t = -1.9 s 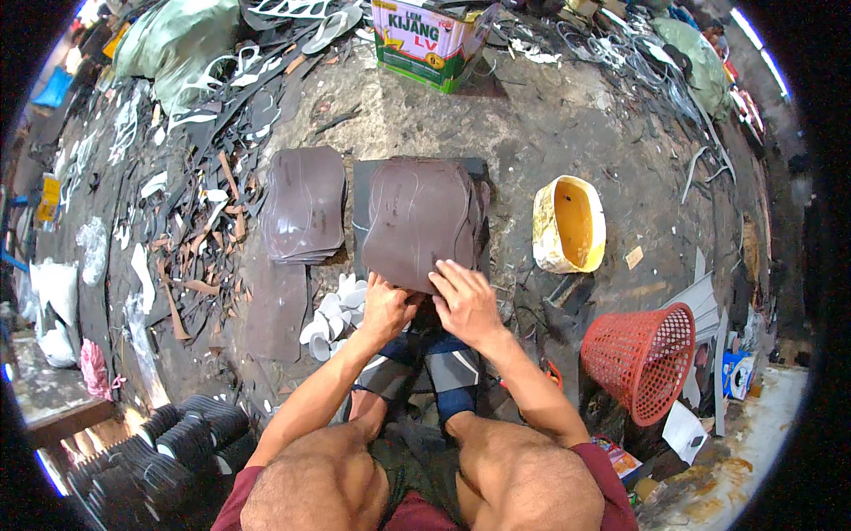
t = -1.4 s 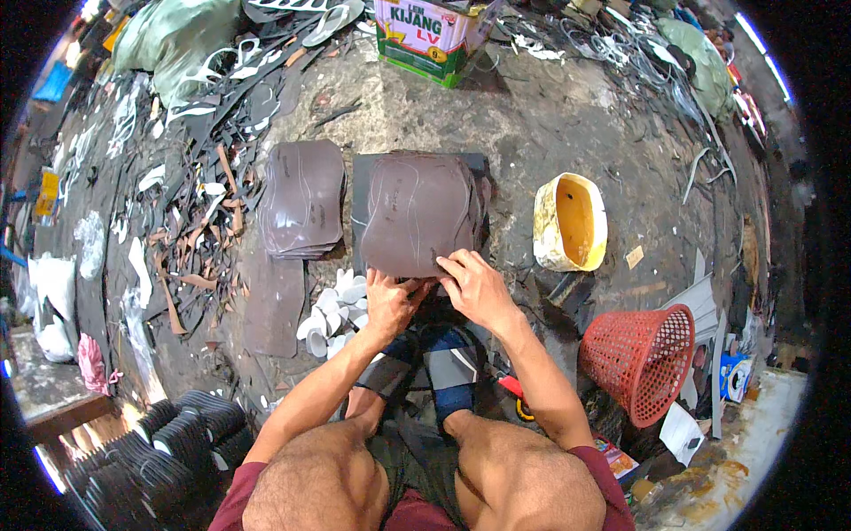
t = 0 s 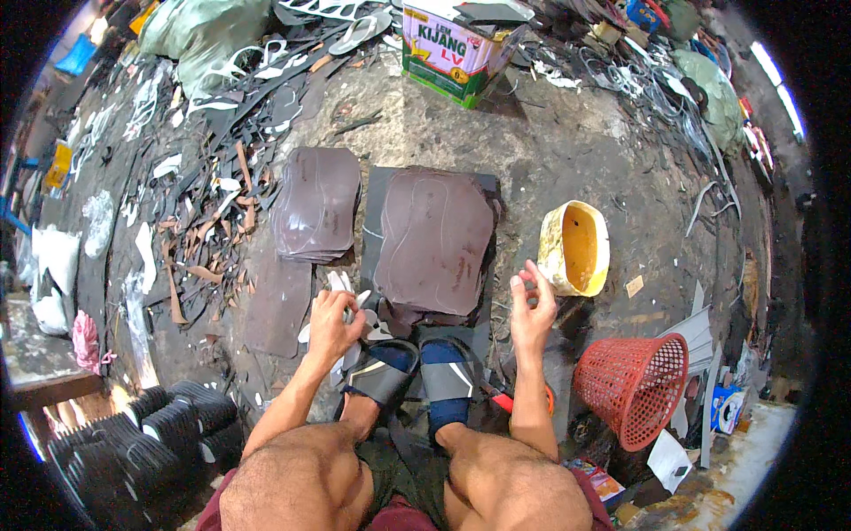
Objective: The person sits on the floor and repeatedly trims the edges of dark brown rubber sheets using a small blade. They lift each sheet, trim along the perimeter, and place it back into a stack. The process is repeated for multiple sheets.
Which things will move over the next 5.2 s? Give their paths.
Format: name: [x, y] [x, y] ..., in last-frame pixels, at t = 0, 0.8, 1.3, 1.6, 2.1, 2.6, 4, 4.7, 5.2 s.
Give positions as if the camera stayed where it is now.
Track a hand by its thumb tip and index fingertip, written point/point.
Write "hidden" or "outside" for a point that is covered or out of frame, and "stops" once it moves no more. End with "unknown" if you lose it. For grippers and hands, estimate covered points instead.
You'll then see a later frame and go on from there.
dark brown rubber sheet: [435, 244] [423, 238] [428, 232] [425, 231] [422, 232] [328, 190] [325, 205] stops
dark brown rubber sheet: hidden hidden hidden hidden hidden [436, 239] [431, 234] [599, 138] [457, 268]
small white teardrop piece: hidden hidden hidden hidden hidden hidden [350, 286] [374, 289] [382, 300]
left hand: [362, 314]/[353, 311] [423, 298]/[421, 279] [429, 295]/[435, 278] [430, 299]/[432, 282] [361, 267]/[358, 271] [312, 225]/[293, 214] [356, 294]/[351, 280] [371, 296]/[365, 292] [391, 309]/[379, 303]
right hand: [508, 280]/[523, 263] [437, 302]/[438, 285] [452, 287]/[451, 275] [447, 287]/[446, 271] [441, 298]/[439, 274] [477, 286]/[482, 269] [427, 255]/[430, 256] [641, 196]/[642, 178] [462, 454]/[423, 434]

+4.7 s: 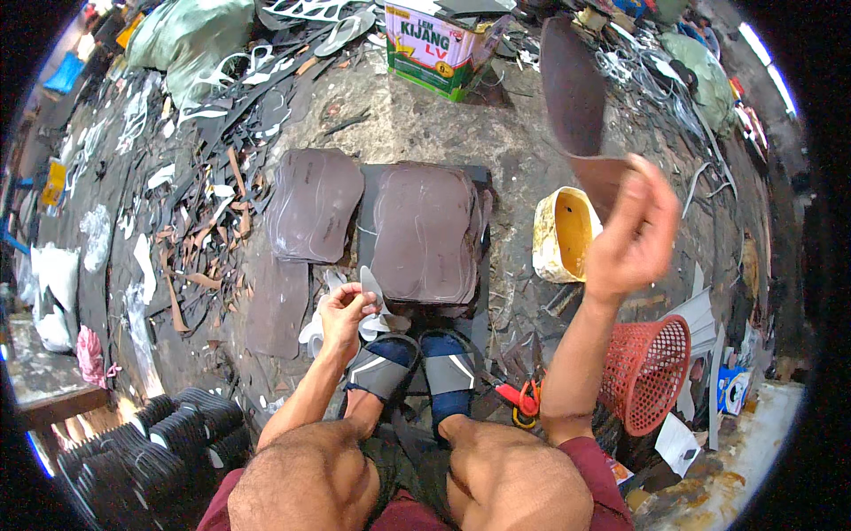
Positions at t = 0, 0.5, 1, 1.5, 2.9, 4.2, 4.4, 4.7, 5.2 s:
dark brown rubber sheet: [582, 119] [448, 258] [448, 258] [478, 178] [423, 238] [316, 204] stops
dark brown rubber sheet: hidden hidden hidden hidden hidden [451, 253] [451, 253] [451, 251] [481, 213]
small white teardrop piece: [370, 285] [379, 296] [376, 283] [418, 268] hidden hidden hidden hidden hidden
small white teardrop piece: hidden hidden hidden hidden hidden [378, 308] [370, 317] [366, 273] [427, 271]
left hand: [367, 292]/[361, 289] [388, 304]/[376, 299] [373, 297]/[368, 289] [413, 286]/[416, 274] [422, 308]/[418, 289] [377, 317]/[368, 311] [329, 307]/[322, 302] [369, 283]/[363, 280] [424, 297]/[420, 280]
right hand: [630, 177]/[630, 159] [461, 444]/[420, 425] [433, 478]/[422, 459] [479, 255]/[473, 229] [440, 218]/[443, 185] [406, 325]/[410, 297] [376, 328]/[376, 309] [455, 323]/[448, 288] [456, 272]/[452, 250]

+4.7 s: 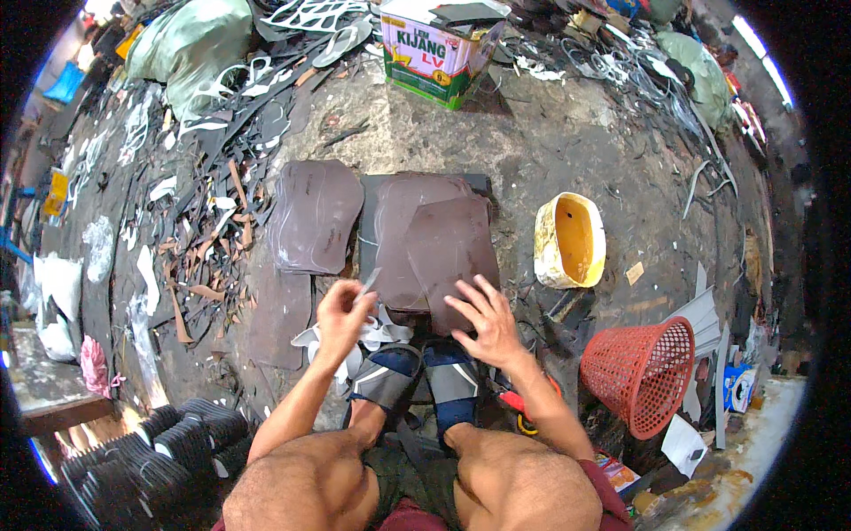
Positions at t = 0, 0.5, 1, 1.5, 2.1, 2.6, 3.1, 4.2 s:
dark brown rubber sheet: [452, 262] [480, 223] [441, 237] [440, 242] [404, 230] [326, 214] [322, 213] [340, 223]
small white teardrop piece: [368, 284] [429, 282] hidden hidden hidden hidden hidden hidden
left hand: [371, 295]/[366, 292] [426, 307]/[422, 290] [421, 305]/[421, 287] [422, 317]/[418, 304] [374, 260]/[370, 237] [371, 241]/[349, 203] [361, 228]/[339, 197] [319, 217]/[300, 211]
right hand: [457, 332]/[449, 298] [457, 282]/[452, 261] [439, 297]/[439, 283] [434, 304]/[438, 293] [446, 248]/[457, 219] [419, 317]/[419, 297] [394, 306]/[406, 294] [426, 317]/[432, 312]

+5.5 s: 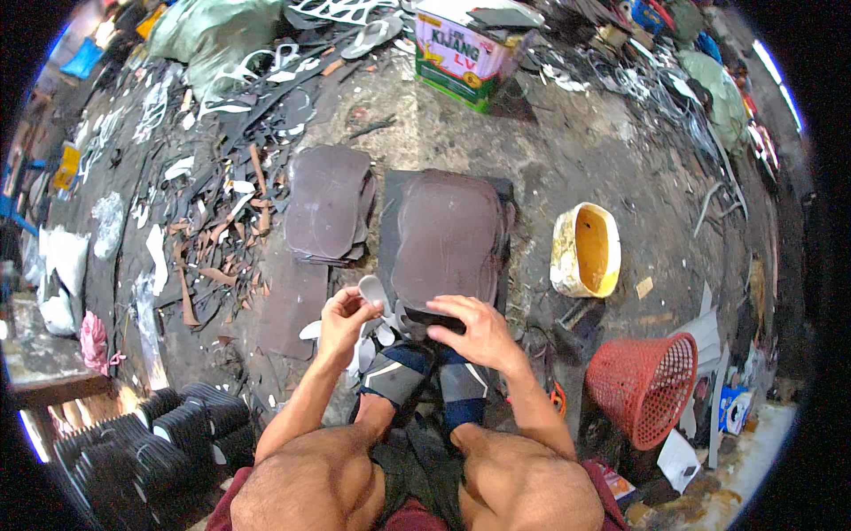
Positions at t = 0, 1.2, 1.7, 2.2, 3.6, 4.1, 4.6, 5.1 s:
dark brown rubber sheet: [447, 242] [444, 232] [444, 228] [442, 237] [329, 203] stops
dark brown rubber sheet: hidden hidden hidden hidden [455, 238] [467, 225] [437, 241] [440, 236]
small white teardrop piece: hidden hidden hidden hidden [396, 307] [428, 286] hidden hidden
left hand: [377, 304]/[371, 293] [435, 302]/[440, 286] [445, 305]/[445, 289] [391, 251]/[376, 255] [395, 321]/[397, 311] [419, 296]/[401, 282] [427, 307]/[430, 290] [439, 304]/[444, 290]
right hand: [433, 330]/[432, 303] [458, 297]/[458, 278] [456, 288]/[459, 276] [443, 314]/[443, 289] [428, 315]/[420, 306] [508, 253]/[505, 256] [446, 311]/[449, 294] [457, 298]/[459, 284]

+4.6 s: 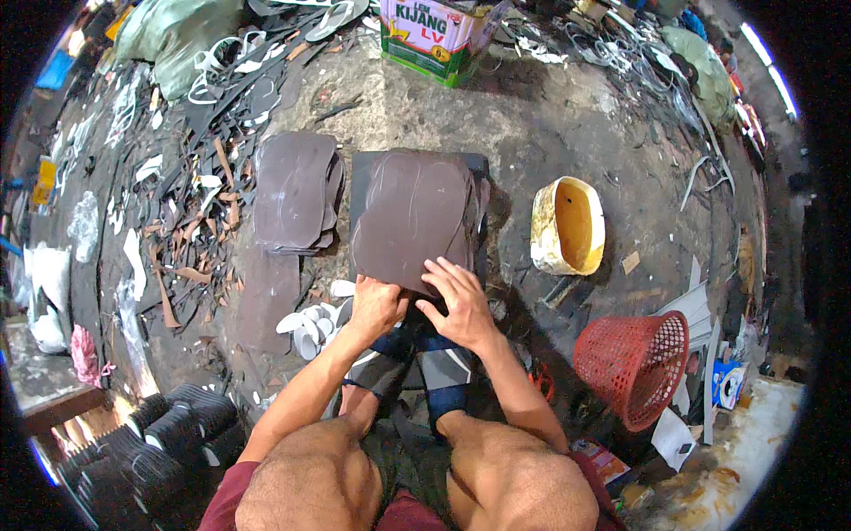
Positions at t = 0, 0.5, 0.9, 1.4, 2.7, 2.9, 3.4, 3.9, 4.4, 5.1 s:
dark brown rubber sheet: [412, 223] [415, 218] [415, 221] [395, 192] [299, 186] [299, 186] [299, 186] [299, 186] [299, 186] hidden
dark brown rubber sheet: hidden hidden hidden hidden [443, 231] [489, 191] [450, 199] [435, 221] [436, 224] [300, 186]
small white teardrop piece: hidden hidden hidden hidden [388, 255] [421, 251] [422, 255] hidden hidden hidden
left hand: [406, 292]/[408, 274] [419, 288]/[423, 273] [425, 299]/[421, 285] [360, 236]/[329, 216] [387, 272]/[386, 257] [418, 267]/[414, 254] [415, 282]/[419, 265] [419, 304]/[417, 289] [419, 284]/[403, 250] [290, 332]/[290, 320]
right hand: [426, 295]/[428, 278] [436, 281]/[438, 267] [438, 284]/[442, 280] [459, 260]/[461, 238] [433, 300]/[433, 266] [501, 247]/[497, 208] [447, 259]/[445, 239] [434, 281]/[439, 276] [470, 243]/[481, 230] [491, 240]/[527, 208]

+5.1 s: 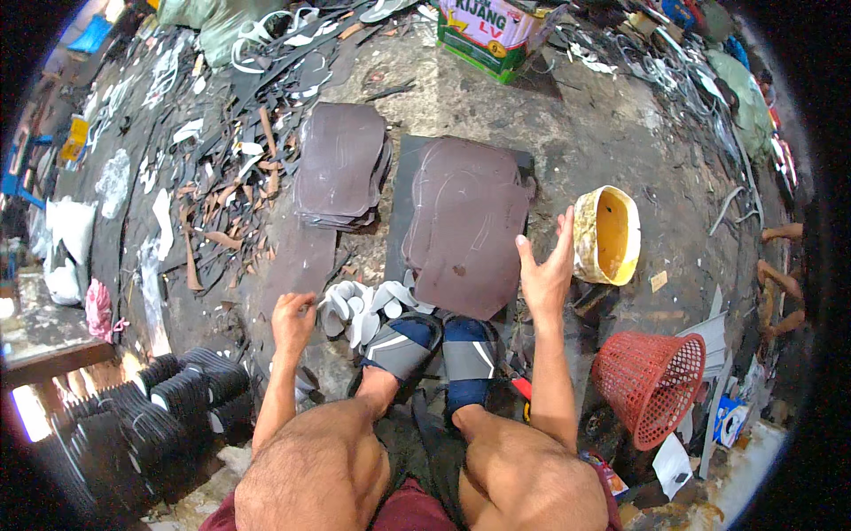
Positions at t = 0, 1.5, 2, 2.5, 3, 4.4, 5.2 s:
dark brown rubber sheet: [472, 243] [470, 204] [482, 211] [333, 164] [342, 164] stops
dark brown rubber sheet: hidden hidden hidden [459, 209] [459, 209] [459, 206] [626, 124]
left hand: [311, 309]/[313, 296] [450, 283]/[447, 269] [463, 283]/[466, 243] [311, 180]/[288, 160] [385, 307]/[378, 288] [394, 264]/[392, 255] [404, 259]/[400, 237]
right hand: [527, 237]/[566, 210] [469, 263]/[469, 256] [518, 233]/[539, 219] [449, 258]/[452, 231] [484, 206]/[487, 200] [417, 254]/[421, 252] [594, 179]/[593, 176]

